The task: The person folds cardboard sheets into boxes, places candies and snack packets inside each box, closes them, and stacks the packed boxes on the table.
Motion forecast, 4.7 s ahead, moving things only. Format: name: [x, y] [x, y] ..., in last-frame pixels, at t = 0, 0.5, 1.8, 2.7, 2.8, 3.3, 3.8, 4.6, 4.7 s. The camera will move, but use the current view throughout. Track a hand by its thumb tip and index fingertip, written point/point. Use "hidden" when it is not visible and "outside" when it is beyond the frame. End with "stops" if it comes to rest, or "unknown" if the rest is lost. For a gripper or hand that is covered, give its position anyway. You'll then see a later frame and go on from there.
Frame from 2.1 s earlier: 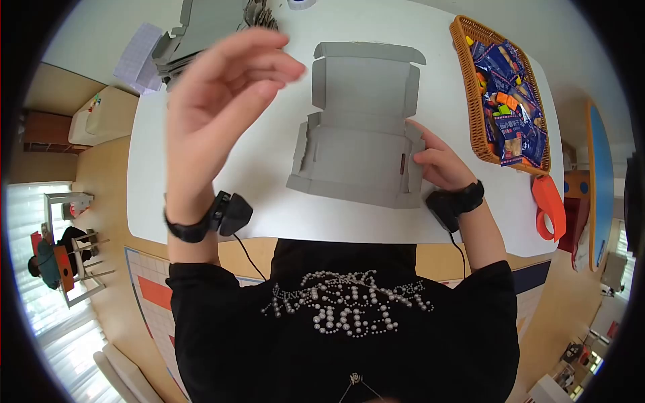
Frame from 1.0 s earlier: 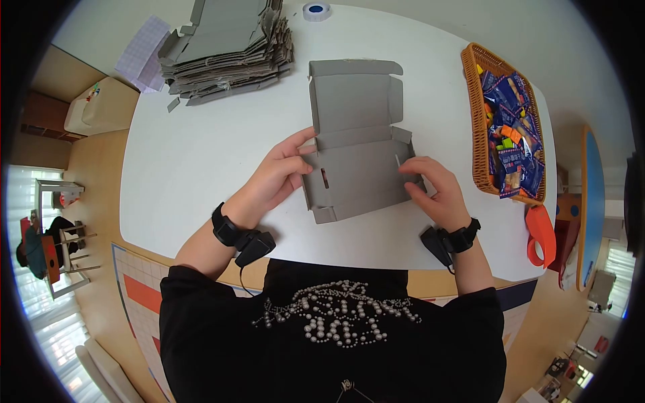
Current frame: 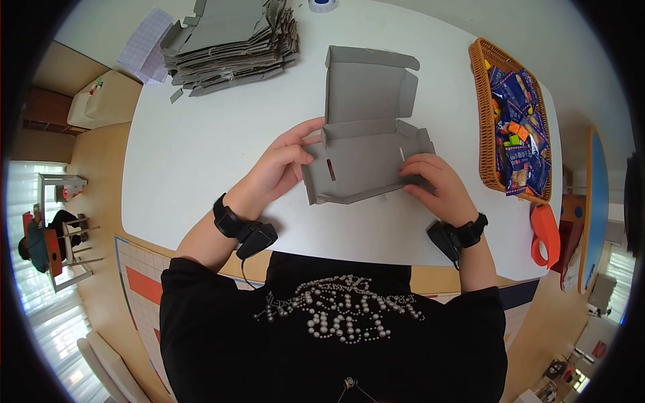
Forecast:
gray cardboard box: [368, 136] [374, 149] [357, 140] [355, 158] [357, 162] [357, 148] stops
left hand: [309, 158]/[331, 120] [331, 172]/[339, 125] [321, 160]/[328, 124] [313, 170]/[332, 138] [315, 170]/[333, 139] [321, 151]/[330, 128] [314, 161]/[326, 128] [313, 165]/[330, 135] [315, 163]/[332, 133]
right hand: [408, 191]/[406, 173] [410, 185]/[414, 179] [412, 182]/[426, 135] [405, 212]/[401, 191] [402, 217]/[402, 196] [396, 214]/[400, 182] [403, 205]/[400, 171] [503, 184]/[526, 164] [504, 182]/[524, 166]

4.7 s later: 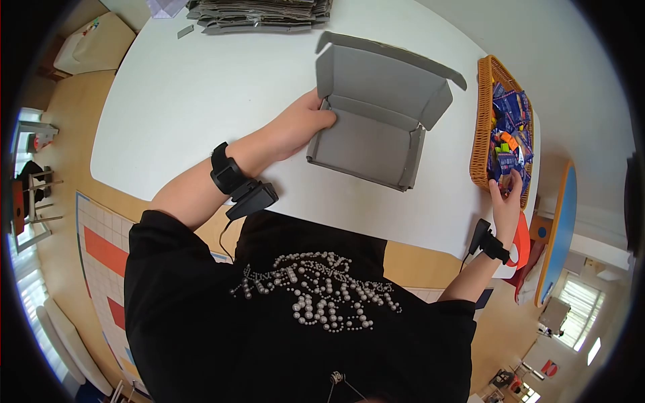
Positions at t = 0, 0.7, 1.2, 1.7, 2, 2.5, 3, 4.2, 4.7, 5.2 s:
gray cardboard box: [375, 114] [379, 120] [380, 120] [376, 120] [376, 118] [375, 113] [376, 112] [378, 122] [379, 147] [368, 133]
blue snack packet: [507, 173] [390, 184] [352, 154] [350, 153] [349, 151] [349, 148] [352, 142] [359, 141] [365, 154] [358, 145]
left hand: [334, 120]/[353, 97] [334, 127]/[354, 97] [348, 114]/[357, 101] [333, 134]/[354, 99] [336, 132]/[352, 98] [350, 126]/[360, 101] [354, 113]/[357, 97] [339, 87]/[359, 90] [337, 101]/[356, 99] [336, 88]/[348, 98]
right hand: [492, 181]/[511, 172] [393, 220]/[406, 174] [359, 182]/[369, 143] [364, 180]/[370, 145] [360, 180]/[367, 145] [378, 171]/[385, 138] [413, 185]/[405, 172] [420, 163]/[428, 137] [422, 165]/[419, 140] [408, 169]/[412, 132]

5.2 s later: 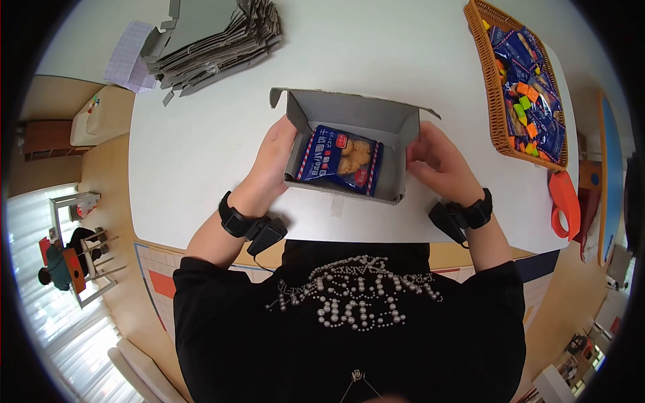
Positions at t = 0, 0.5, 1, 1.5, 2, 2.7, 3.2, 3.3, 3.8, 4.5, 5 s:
gray cardboard box: [351, 143] [356, 138] [354, 132] [362, 129] [358, 161] [364, 134] [363, 135] [364, 135] [361, 140] [350, 161] [349, 172]
left hand: [300, 111]/[323, 112] [299, 110]/[323, 110] [292, 109]/[321, 108] [287, 113]/[320, 105] [290, 120]/[328, 129] [295, 111]/[314, 103] [296, 126]/[300, 105] [299, 129]/[301, 103] [308, 135]/[303, 100] [321, 142]/[312, 124] [320, 136]/[316, 130]
right hand: [407, 167]/[401, 124] [403, 179]/[403, 126] [406, 169]/[407, 136] [404, 171]/[408, 138] [403, 176]/[390, 136] [399, 166]/[402, 147] [398, 167]/[401, 149] [398, 168]/[400, 147] [399, 169]/[399, 153] [399, 170]/[399, 136] [409, 168]/[410, 146]

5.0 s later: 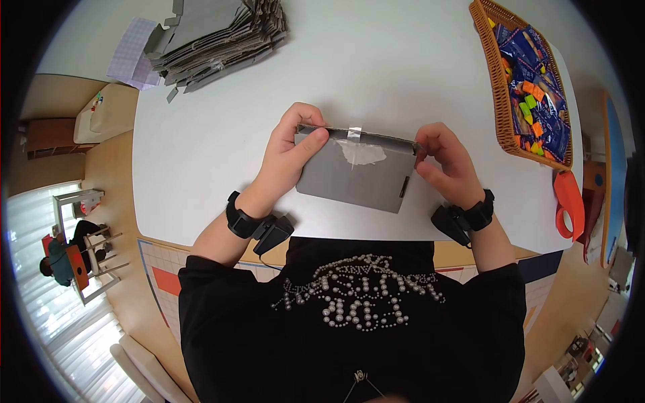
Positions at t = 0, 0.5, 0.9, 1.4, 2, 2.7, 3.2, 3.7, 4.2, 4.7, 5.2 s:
gray cardboard box: [355, 169] [362, 184] [366, 190] [363, 176] [351, 175] [345, 177] [332, 187] [337, 189] [334, 205] [344, 193] [340, 175]
left hand: [326, 132]/[321, 127] [332, 140]/[333, 135] [340, 161]/[337, 141] [336, 146]/[331, 127] [327, 127]/[321, 132] [314, 148]/[314, 138] [309, 154]/[310, 140] [313, 167]/[312, 153] [315, 173]/[316, 160] [318, 178]/[317, 156] [315, 155]/[294, 124]
right hand: [415, 165]/[417, 143] [415, 179]/[415, 159] [422, 190]/[420, 166] [419, 171]/[418, 156] [401, 177]/[392, 150] [397, 189]/[386, 166] [352, 174]/[359, 166] [349, 173]/[362, 171] [345, 180]/[323, 143] [366, 174]/[336, 134] [378, 171]/[352, 125]

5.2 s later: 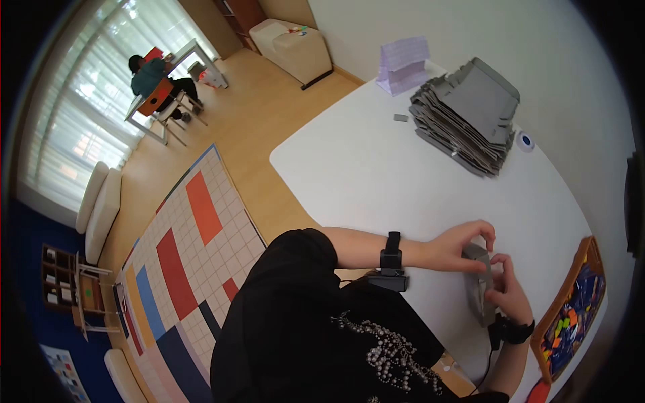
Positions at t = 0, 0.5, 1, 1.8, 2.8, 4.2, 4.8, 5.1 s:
gray cardboard box: [479, 285] [550, 246] [554, 253] stops
gray cardboard box: hidden [481, 100] [481, 100] [484, 95] [491, 261] [486, 264] stops
orange and green candies: hidden hidden hidden hidden hidden [571, 311] [472, 288] [472, 288]
left hand: [484, 266]/[491, 244] [480, 252]/[484, 245] [481, 246]/[485, 240] unknown
right hand: [486, 298]/[494, 264] [549, 263]/[564, 237] [512, 182]/[515, 157] [484, 126]/[485, 121] [485, 318]/[486, 309] [567, 314]/[571, 309] [474, 302]/[486, 277] [469, 314]/[481, 288]

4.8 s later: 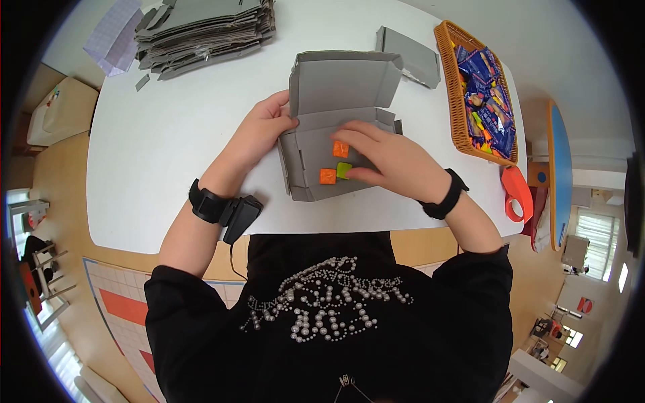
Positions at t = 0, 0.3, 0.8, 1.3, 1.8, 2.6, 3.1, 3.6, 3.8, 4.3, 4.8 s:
gray cardboard box: [338, 123] [342, 123] [341, 118] [341, 118] [343, 118] [339, 118] [340, 118] [340, 118] [339, 114] [359, 101] [363, 116]
orange and green candies: [338, 165] [337, 165] [339, 154] [342, 157] [340, 157] [337, 159] [332, 163] [327, 168] [325, 171] [338, 153] [329, 155]
blue snack packet: hidden hidden hidden hidden [499, 122] [374, 157] [343, 162] [344, 153] [346, 150] [357, 133] [348, 135]
left hand: [296, 120]/[306, 94] [297, 121]/[309, 94] [293, 119]/[309, 100] [294, 119]/[305, 98] [295, 120]/[306, 100] [295, 120]/[307, 99] [296, 122]/[307, 103] [298, 120]/[308, 101] [297, 116]/[307, 105] [285, 98]/[318, 96] [305, 119]/[313, 99]
right hand: [355, 176]/[342, 142] [364, 187]/[349, 155] [364, 169]/[358, 144] [449, 123]/[452, 101] [498, 125]/[511, 111] [399, 146]/[388, 131] [384, 173]/[375, 154] [374, 181]/[373, 157] [364, 185]/[356, 159] [369, 165]/[367, 140] [364, 167]/[359, 145]

